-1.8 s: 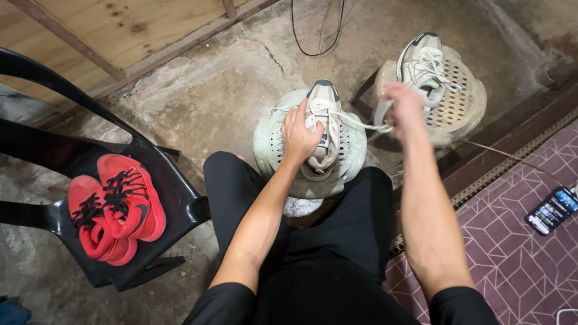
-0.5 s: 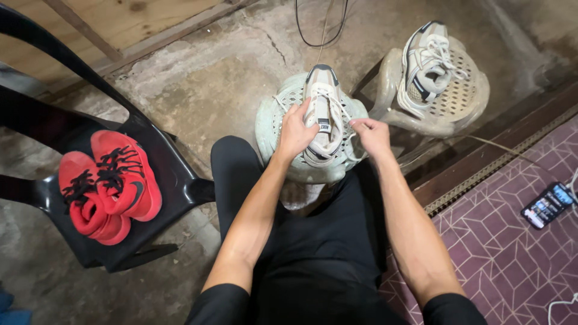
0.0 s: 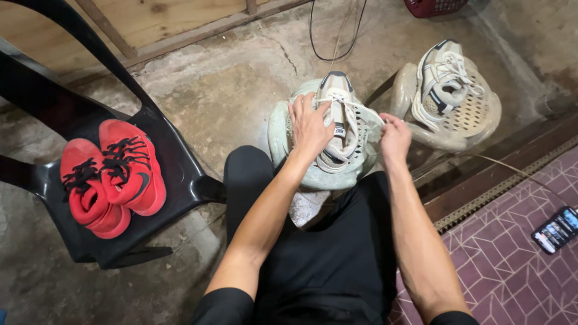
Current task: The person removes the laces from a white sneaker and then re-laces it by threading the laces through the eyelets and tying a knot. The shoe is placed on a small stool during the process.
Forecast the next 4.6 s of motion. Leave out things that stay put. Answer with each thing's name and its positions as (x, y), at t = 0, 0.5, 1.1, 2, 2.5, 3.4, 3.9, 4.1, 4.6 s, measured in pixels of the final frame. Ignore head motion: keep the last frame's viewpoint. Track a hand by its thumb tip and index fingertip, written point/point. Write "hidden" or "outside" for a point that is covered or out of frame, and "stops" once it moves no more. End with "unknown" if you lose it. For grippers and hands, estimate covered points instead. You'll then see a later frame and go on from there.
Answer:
white shoelace: (355, 107) (347, 100) (333, 101) (336, 106) (334, 103) (329, 99) (344, 100) (345, 102) (325, 103)
left hand: (333, 122)/(329, 102) (324, 105)/(324, 98) (325, 104)/(326, 97) (334, 110)/(334, 104) (326, 101)/(327, 100) (306, 99)/(305, 99) (328, 103)/(329, 92) (330, 100)/(330, 99) (289, 113)/(289, 115)
right hand: (386, 127)/(382, 116) (381, 95)/(382, 76) (337, 106)/(340, 104) (340, 107)/(344, 104) (340, 113)/(345, 102) (346, 121)/(373, 94) (346, 119)/(365, 99) (345, 122)/(366, 99) (352, 120)/(365, 100)

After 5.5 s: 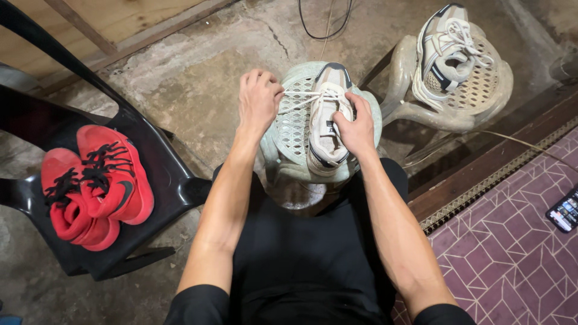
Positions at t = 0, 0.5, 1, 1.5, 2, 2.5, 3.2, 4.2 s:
white sneaker: (330, 117) (329, 120) (327, 127) (324, 126) (325, 131) (328, 128) (330, 123) (331, 119)
white shoelace: (307, 97) (309, 94) (308, 92) (290, 105) (279, 123) (300, 109) (337, 99) (342, 99)
left hand: (284, 93)/(282, 91) (277, 77)/(271, 65) (290, 70)/(302, 57) (227, 62)/(222, 41) (200, 57)/(208, 49) (228, 43)/(235, 37) (340, 111)/(338, 106) (344, 100)/(343, 98)
right hand: (337, 115)/(348, 95) (338, 115)/(347, 96) (310, 99)/(319, 68) (306, 116)/(308, 114) (304, 137)/(307, 137) (336, 115)/(346, 101) (354, 111)/(351, 102) (359, 102)/(350, 104)

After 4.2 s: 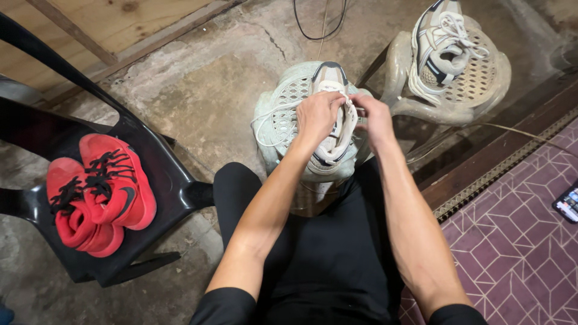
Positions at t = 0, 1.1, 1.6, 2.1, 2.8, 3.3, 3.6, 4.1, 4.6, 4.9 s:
white shoelace: (341, 97) (334, 95) (345, 100) (352, 105) (353, 105) (349, 100) (356, 105) (349, 102) (331, 92) (329, 94)
left hand: (343, 98)/(342, 96) (330, 85)/(305, 75) (333, 97)/(317, 73) (333, 110)/(318, 79) (330, 109)/(315, 94) (330, 108)/(323, 96) (358, 111)/(358, 76) (319, 93)/(322, 75) (321, 95)/(311, 80) (323, 116)/(312, 100)
right hand: (358, 99)/(350, 102) (365, 107)/(365, 98) (369, 102)/(363, 104) (408, 87)/(408, 97) (412, 96)/(413, 90) (375, 104)/(370, 84) (380, 108)/(371, 88) (387, 100)/(388, 76) (340, 91)/(339, 86) (342, 89)/(339, 86)

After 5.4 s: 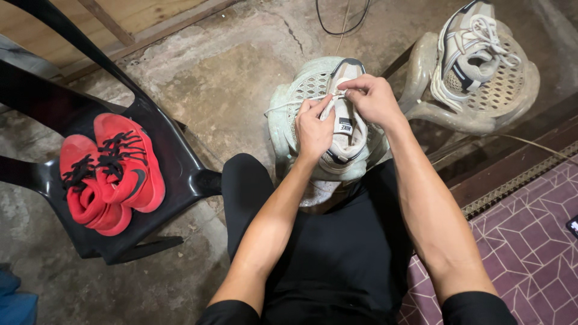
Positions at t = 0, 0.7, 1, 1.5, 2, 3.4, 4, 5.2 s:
white shoelace: (336, 95) (333, 98) (332, 98) (327, 98) (326, 98) (322, 98) (316, 94) (324, 104)
left hand: (333, 109)/(330, 95) (333, 110)/(329, 95) (332, 110)/(329, 95) (332, 111)/(328, 96) (337, 114)/(332, 108) (286, 80)/(290, 77) (271, 84)/(282, 84) (313, 98)/(315, 112)
right hand: (346, 93)/(340, 86) (344, 95)/(341, 89) (343, 98)/(340, 91) (344, 100)/(332, 95) (339, 100)/(335, 97) (346, 112)/(372, 75) (342, 114)/(373, 76) (343, 115)/(367, 83)

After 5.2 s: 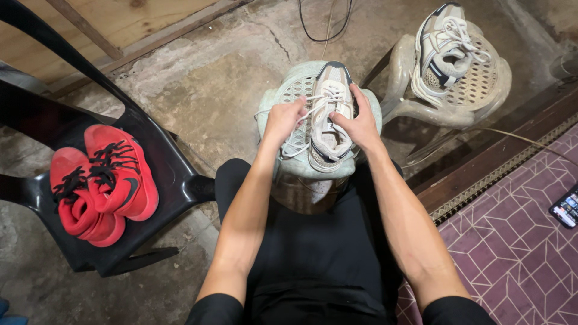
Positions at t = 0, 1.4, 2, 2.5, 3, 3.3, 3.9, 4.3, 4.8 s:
white shoelace: (312, 107) (330, 100) (348, 84) (360, 86) (343, 94) stops
left hand: (301, 101)/(304, 115) (303, 55)/(313, 55) (353, 92)/(355, 75) (340, 105)/(332, 103) (345, 116)/(337, 105) stops
right hand: (332, 117)/(353, 85) (377, 96)/(383, 85) (357, 87)/(355, 79) (433, 34)/(424, 30) (353, 100)/(351, 96) (355, 101)/(349, 96) (352, 100)/(345, 95) stops

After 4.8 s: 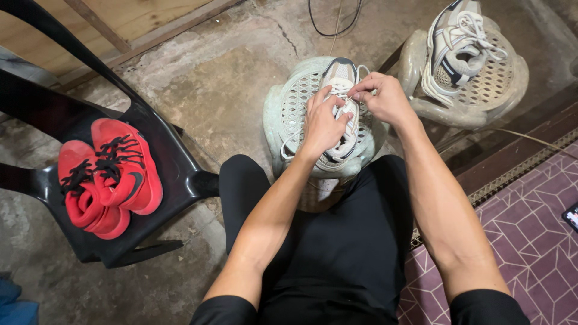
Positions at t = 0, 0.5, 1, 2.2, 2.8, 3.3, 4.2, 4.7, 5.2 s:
white shoelace: (346, 94) (345, 94) (345, 96) (342, 98) (339, 102) (337, 117) (339, 111) (362, 103) (365, 119)
left hand: (351, 116)/(343, 106) (351, 117)/(343, 106) (341, 109)/(339, 106) (333, 99)/(333, 98) (333, 115)/(331, 110) (327, 120)/(322, 102) (312, 106)/(316, 100) (312, 108)/(316, 102) (326, 116)/(321, 103)
right hand: (355, 98)/(350, 92) (352, 103)/(346, 97) (350, 106)/(348, 99) (348, 113)/(362, 96) (348, 112)/(356, 90) (344, 128)/(347, 117) (351, 134)/(342, 131) (445, 65)/(448, 56) (394, 98)/(391, 88)

